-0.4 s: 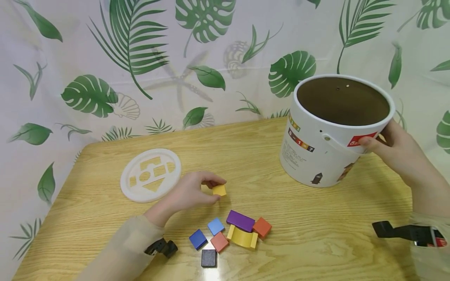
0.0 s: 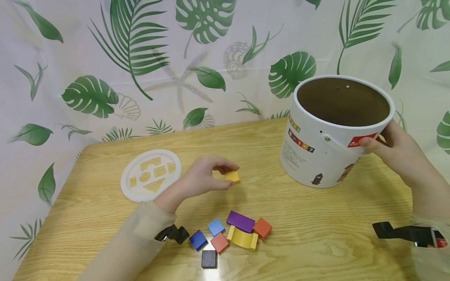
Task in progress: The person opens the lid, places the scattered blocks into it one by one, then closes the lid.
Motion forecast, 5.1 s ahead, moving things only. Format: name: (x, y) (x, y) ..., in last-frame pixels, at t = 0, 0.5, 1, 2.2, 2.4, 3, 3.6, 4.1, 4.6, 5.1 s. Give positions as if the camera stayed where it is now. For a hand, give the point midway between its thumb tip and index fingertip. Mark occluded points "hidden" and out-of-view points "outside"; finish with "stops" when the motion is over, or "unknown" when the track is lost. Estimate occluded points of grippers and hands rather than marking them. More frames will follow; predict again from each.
yellow cube block: (232, 176) (263, 151) (314, 117) (335, 112) (336, 112) (335, 112) hidden hidden hidden hidden
left hand: (242, 174) (271, 150) (317, 119) (337, 112) (337, 112) (338, 113) (338, 109) (302, 121) (250, 183) (246, 205)

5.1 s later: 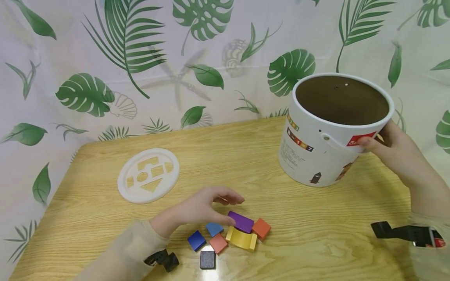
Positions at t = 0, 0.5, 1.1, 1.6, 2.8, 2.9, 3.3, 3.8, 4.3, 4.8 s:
purple rectangular block: (241, 222) (241, 222) (240, 221) (242, 222) (243, 212) (243, 208) (247, 189) (266, 161) (301, 125) (337, 96)
left hand: (245, 205) (248, 211) (247, 216) (250, 215) (253, 207) (254, 204) (258, 186) (276, 160) (310, 126) (341, 99)

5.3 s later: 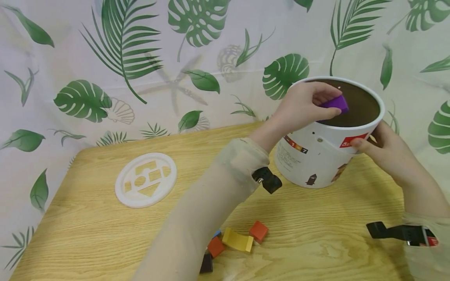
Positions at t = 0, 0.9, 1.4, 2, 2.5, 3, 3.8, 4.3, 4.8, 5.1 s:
orange cube block: (258, 231) (258, 231) (258, 231) (258, 231) (258, 231) (258, 231) (258, 229) (261, 223) (265, 212) (268, 203)
left hand: (336, 108) (335, 111) (305, 127) (250, 191) (260, 211) (268, 218) (267, 224) (269, 218) (273, 206) (277, 198)

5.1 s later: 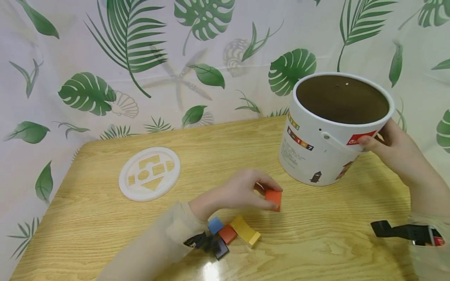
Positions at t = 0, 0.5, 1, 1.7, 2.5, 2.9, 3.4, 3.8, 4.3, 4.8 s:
orange cube block: (273, 200) (293, 161) (319, 126) (337, 102) (336, 107) hidden hidden hidden hidden hidden
left hand: (281, 195) (301, 160) (322, 126) (340, 103) (338, 110) (339, 111) (338, 104) (302, 116) (259, 158) (217, 197)

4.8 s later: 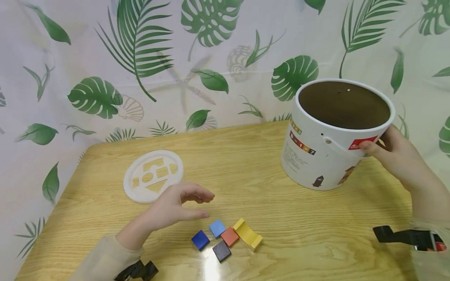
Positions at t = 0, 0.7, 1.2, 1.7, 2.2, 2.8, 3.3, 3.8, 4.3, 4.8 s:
dark blue cube block: (200, 240) (200, 240) (204, 235) (209, 228) (221, 217) (242, 194) (269, 171) (294, 144) (318, 119) (335, 112)
left hand: (220, 200) (214, 230) (216, 227) (221, 221) (231, 211) (250, 189) (275, 168) (297, 143) (319, 119) (335, 112)

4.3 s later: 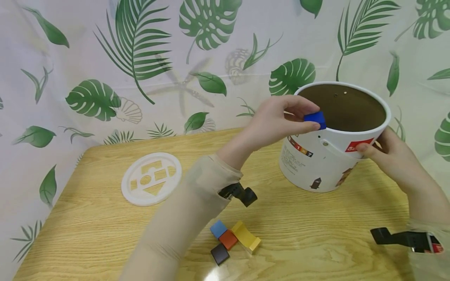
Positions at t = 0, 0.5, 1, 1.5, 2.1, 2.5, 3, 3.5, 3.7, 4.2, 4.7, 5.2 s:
dark blue cube block: (314, 121) (331, 114) (339, 111) (333, 117) (326, 115) hidden hidden hidden hidden hidden hidden hidden
left hand: (316, 121) (332, 114) (339, 113) (338, 118) (338, 120) (338, 119) (336, 113) (299, 140) (284, 157) (249, 192) (233, 208) (228, 219)

